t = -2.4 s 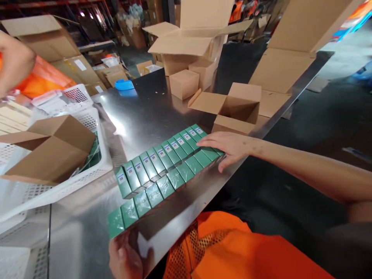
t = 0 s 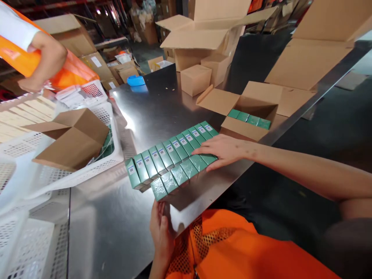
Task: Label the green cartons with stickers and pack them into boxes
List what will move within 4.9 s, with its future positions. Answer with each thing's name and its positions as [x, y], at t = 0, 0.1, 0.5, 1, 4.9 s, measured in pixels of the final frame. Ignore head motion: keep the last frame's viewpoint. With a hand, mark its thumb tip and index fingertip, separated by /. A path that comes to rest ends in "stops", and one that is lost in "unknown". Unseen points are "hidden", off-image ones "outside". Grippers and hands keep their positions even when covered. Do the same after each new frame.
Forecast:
bunch of four green cartons: [201, 160] [200, 160] [245, 93] [257, 97] [278, 115]
left hand: [162, 211]/[159, 196] [163, 211]/[158, 196] [162, 210]/[157, 196] [161, 210]/[156, 196] [207, 189]/[206, 178]
right hand: [205, 172]/[191, 154] [205, 170]/[193, 153] [254, 83]/[251, 63] [245, 91]/[258, 76] [300, 82]/[273, 94]

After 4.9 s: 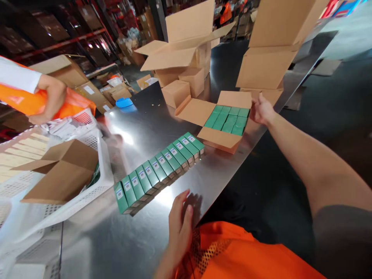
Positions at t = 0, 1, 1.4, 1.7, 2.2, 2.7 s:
small brown cardboard box: [227, 126] [241, 130] [240, 132] [236, 133] [236, 132] [242, 136]
left hand: [189, 203]/[189, 191] [232, 155]/[227, 141] [230, 159]/[227, 148] [230, 161]/[228, 152] [226, 158]/[227, 146] [227, 169]/[215, 146]
right hand: [262, 86]/[243, 98] [253, 134]/[265, 98] [259, 143]/[252, 132] [258, 145]/[249, 143] [242, 150]/[247, 144] [242, 149]/[257, 144]

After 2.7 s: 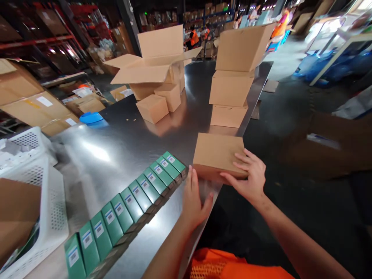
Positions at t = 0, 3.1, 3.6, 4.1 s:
small brown cardboard box: [219, 158] [221, 121] stops
small brown cardboard box: [17, 215] hidden [199, 101] [174, 114]
right hand: [220, 170]/[234, 164] [178, 148]/[186, 126] [192, 132]/[207, 118] [182, 137]/[188, 123]

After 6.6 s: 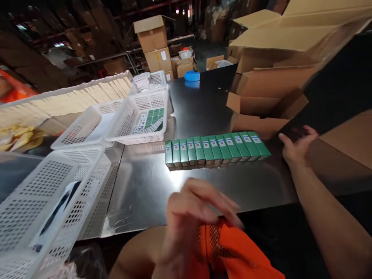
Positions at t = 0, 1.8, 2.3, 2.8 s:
small brown cardboard box: [263, 110] [259, 113] [272, 113] [277, 112]
left hand: [191, 231]/[205, 210] [169, 190]/[165, 179] unknown
right hand: [273, 130]/[300, 124] [238, 125]/[243, 123] [283, 130]/[279, 123] [258, 163]/[250, 137]

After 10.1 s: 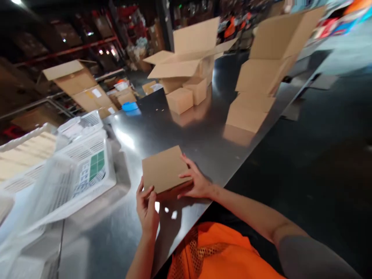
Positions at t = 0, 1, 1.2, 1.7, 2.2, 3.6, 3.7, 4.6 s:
small brown cardboard box: [166, 174] [257, 83] [228, 92] stops
small brown cardboard box: [180, 100] [180, 100] [180, 100] [180, 100] hidden [137, 208] [136, 208] [147, 201]
right hand: [183, 200]/[178, 177] [231, 95]/[238, 80] [188, 107]/[185, 97] [177, 112]/[183, 106] unknown

